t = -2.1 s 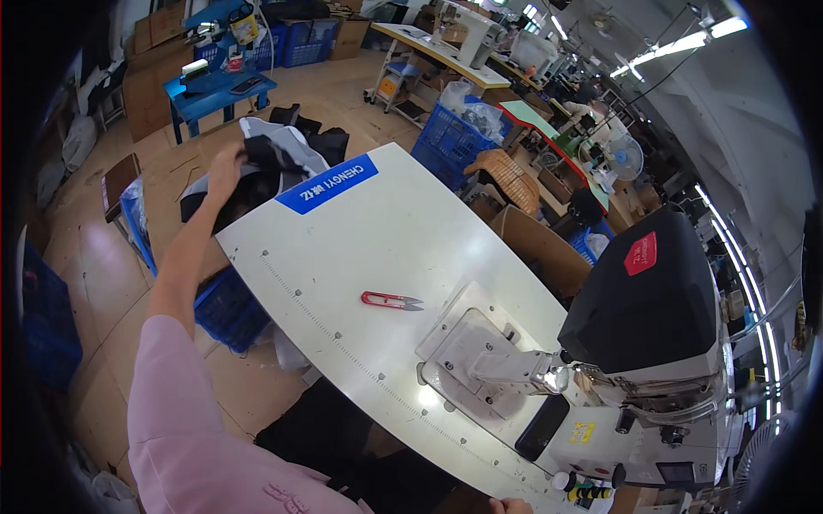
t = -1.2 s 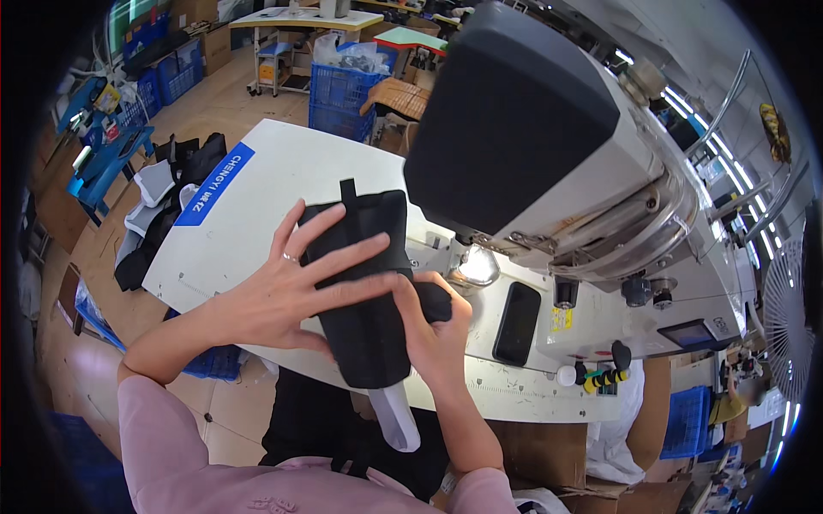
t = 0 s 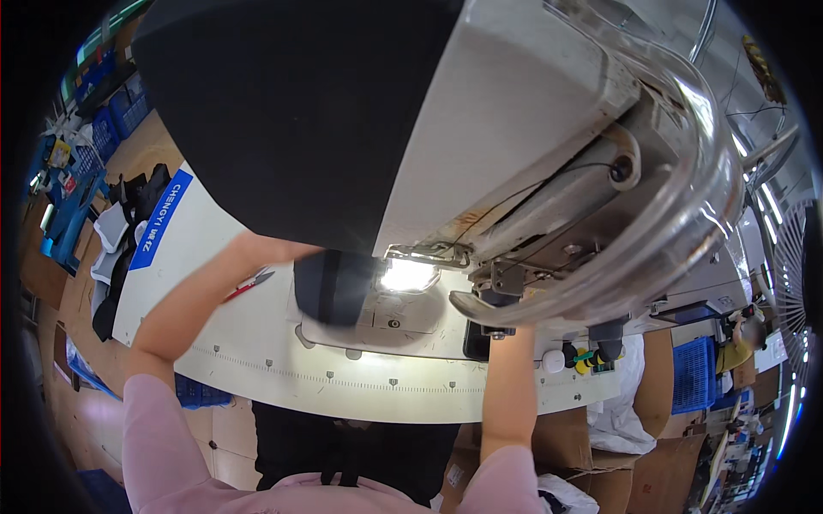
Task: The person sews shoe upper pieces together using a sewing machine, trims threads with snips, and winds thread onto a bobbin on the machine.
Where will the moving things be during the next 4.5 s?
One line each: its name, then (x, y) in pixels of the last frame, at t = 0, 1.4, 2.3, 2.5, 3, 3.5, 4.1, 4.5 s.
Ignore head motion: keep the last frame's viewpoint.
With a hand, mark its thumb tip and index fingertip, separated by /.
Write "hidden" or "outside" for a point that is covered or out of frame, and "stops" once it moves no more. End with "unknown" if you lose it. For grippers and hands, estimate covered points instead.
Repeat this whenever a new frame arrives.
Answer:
black shoe upper with grey lining: (334, 285) (377, 316) (387, 321) (386, 323) (381, 329) (381, 317) (388, 316) (389, 310)
left hand: (333, 233)/(350, 212) (359, 302)/(376, 276) (353, 301)/(365, 284) (352, 302)/(363, 284) (355, 307)/(373, 286) (359, 350)/(372, 320) (362, 324)/(376, 299) (357, 314)/(375, 287)
right hand: (484, 260)/(483, 257) (416, 307)/(417, 286) (395, 311)/(427, 292) (397, 311)/(425, 292) (404, 304)/(431, 285) (404, 306)/(431, 282) (408, 302)/(434, 282) (408, 299)/(433, 279)

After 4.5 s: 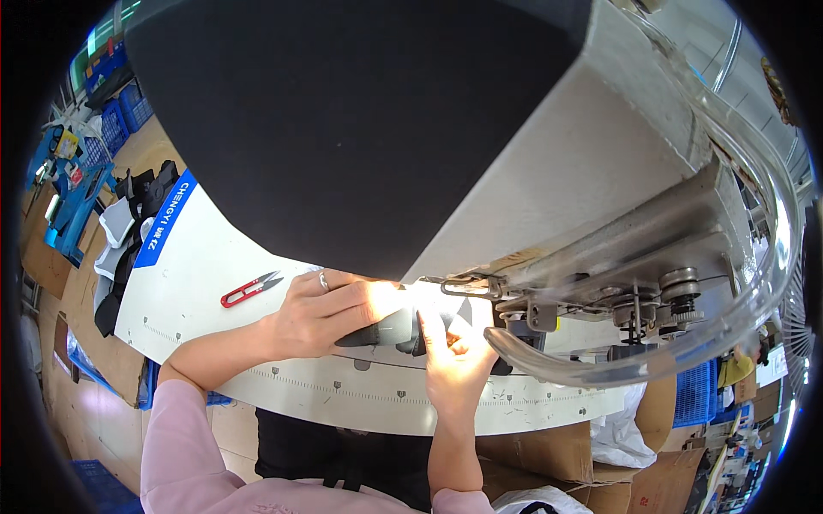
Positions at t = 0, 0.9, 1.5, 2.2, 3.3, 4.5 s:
black shoe upper with grey lining: (401, 324) (397, 301) (398, 291) (393, 284) (229, 345) (358, 362)
left hand: (369, 327)/(389, 302) (365, 319)/(382, 317) (363, 298)/(385, 298) (373, 286)/(382, 279) (123, 322)/(155, 299) (373, 306)/(369, 284)
right hand: (422, 313)/(447, 293) (420, 331)/(425, 331) (414, 309)/(418, 304) (416, 310)/(432, 300) (336, 355)/(340, 344) (429, 324)/(426, 306)

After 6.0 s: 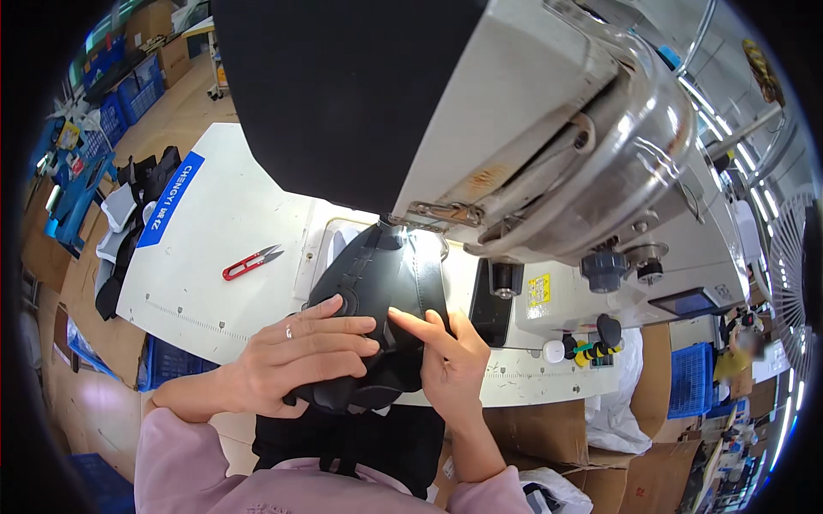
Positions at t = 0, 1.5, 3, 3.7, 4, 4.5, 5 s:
black shoe upper with grey lining: (370, 315) (390, 314) (407, 297) (412, 295) (381, 299) (342, 326) (323, 230)
left hand: (326, 403)/(367, 372) (325, 340)/(373, 307) (343, 296)/(389, 276) (341, 285)/(389, 268) (335, 278)/(345, 252) (310, 298)/(321, 285) (333, 203)/(341, 190)
right hand: (426, 324)/(404, 306) (431, 315)/(406, 294) (453, 280)/(464, 268) (451, 293)/(457, 285) (405, 302)/(424, 274) (366, 335)/(367, 289) (458, 239)/(461, 233)

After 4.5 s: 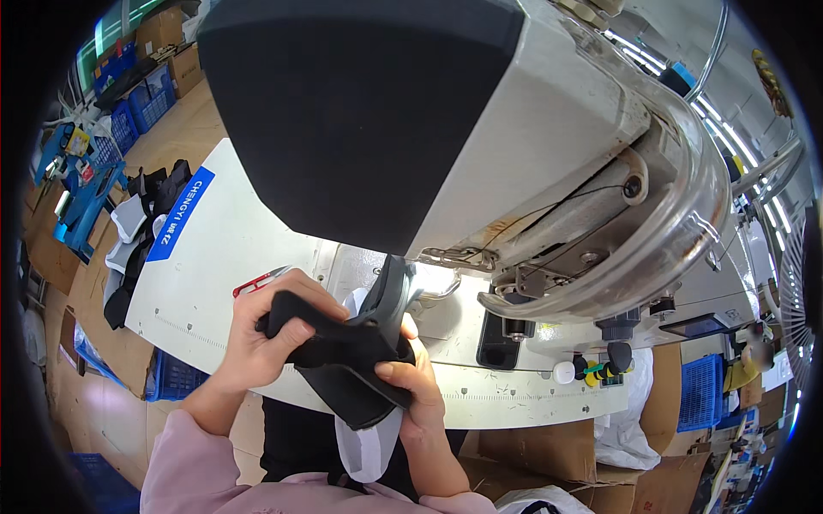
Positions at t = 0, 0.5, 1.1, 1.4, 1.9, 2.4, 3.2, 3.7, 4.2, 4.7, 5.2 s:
black shoe upper with grey lining: (354, 353) (334, 252) (373, 289) (372, 291) (376, 293) (381, 298) (386, 300) (307, 242) (269, 313) (359, 357) (356, 364)
left hand: (321, 328)/(332, 314) (344, 227)/(352, 214) (379, 324)/(396, 322) (377, 316)/(394, 314) (369, 314)/(387, 314) (368, 311)/(387, 311) (368, 303)/(390, 299) (298, 195)/(305, 167) (241, 216)/(252, 190) (359, 281)/(366, 241) (360, 308)/(355, 272)
right hand: (377, 362)/(379, 314) (469, 261)/(473, 256) (464, 253)/(468, 249) (463, 257)/(467, 254) (460, 255)/(464, 253) (458, 255)/(462, 255) (468, 252)/(472, 254) (465, 267)/(468, 265) (275, 334)/(306, 319) (373, 341)/(384, 340) (388, 339)/(382, 335)

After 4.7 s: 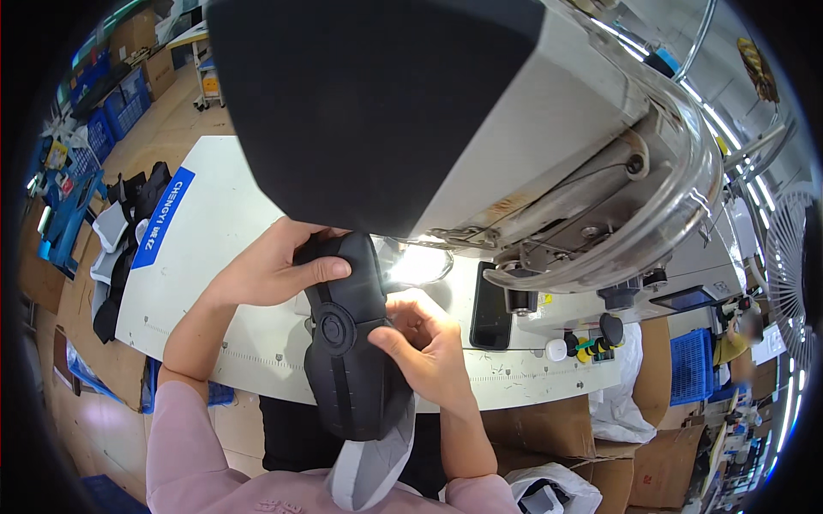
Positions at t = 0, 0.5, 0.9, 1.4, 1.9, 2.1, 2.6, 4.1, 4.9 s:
black shoe upper with grey lining: (356, 347) (354, 354) (372, 356) (367, 363) (360, 350) (355, 347) (355, 347) (381, 345) (369, 353)
red thread snips: (247, 281) (247, 281) (247, 281) (247, 281) (247, 281) (247, 281) (247, 281) (247, 273) (291, 345)
left hand: (352, 269)/(356, 229) (355, 297)/(347, 261) (358, 312)/(347, 277) (364, 282)/(360, 264) (366, 231)/(371, 224) (359, 227)/(362, 223) (358, 226)/(364, 223) (250, 278)/(248, 261) (298, 349)/(295, 332)
right hand: (369, 329)/(380, 328) (383, 327)/(377, 323) (405, 312)/(404, 306) (398, 327)/(395, 325) (397, 290)/(398, 302) (396, 288)/(395, 301) (394, 290)/(394, 292) (356, 373)/(353, 362) (337, 383)/(340, 382)

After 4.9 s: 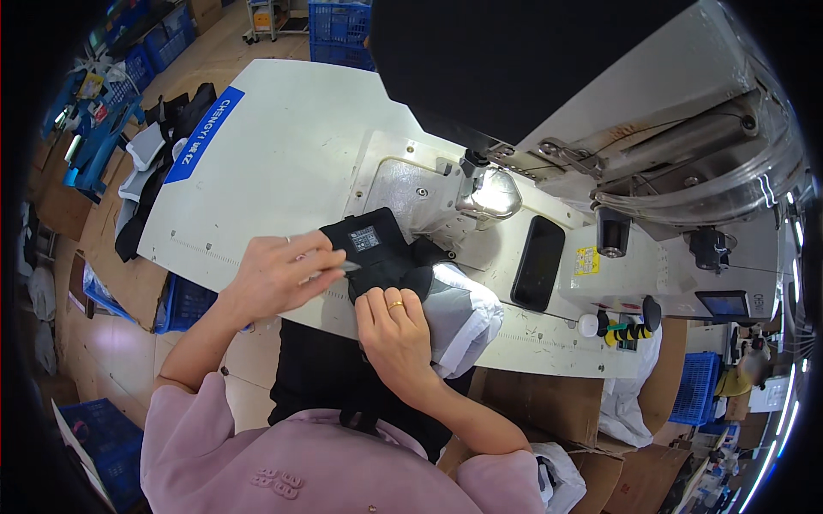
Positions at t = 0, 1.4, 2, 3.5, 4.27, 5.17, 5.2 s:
black shoe upper with grey lining: (409, 289) (511, 493) hidden hidden hidden hidden hidden
red thread snips: (329, 267) (316, 174) (303, 181) stops
black shoe upper with grey lining: hidden hidden (137, 225) (290, 302) (361, 180) (401, 235) (404, 235)
left hand: (335, 273)/(336, 255) (308, 176)/(312, 155) (149, 205)/(140, 199) (295, 246)/(302, 220) (373, 141)/(385, 117) (408, 210)/(429, 194) (410, 212)/(432, 197)
right hand: (369, 316)/(373, 315) (505, 475)/(514, 473) (487, 362)/(485, 352) (361, 252)/(354, 238) (509, 171)/(504, 175) (515, 238)/(518, 234) (515, 237)/(518, 233)

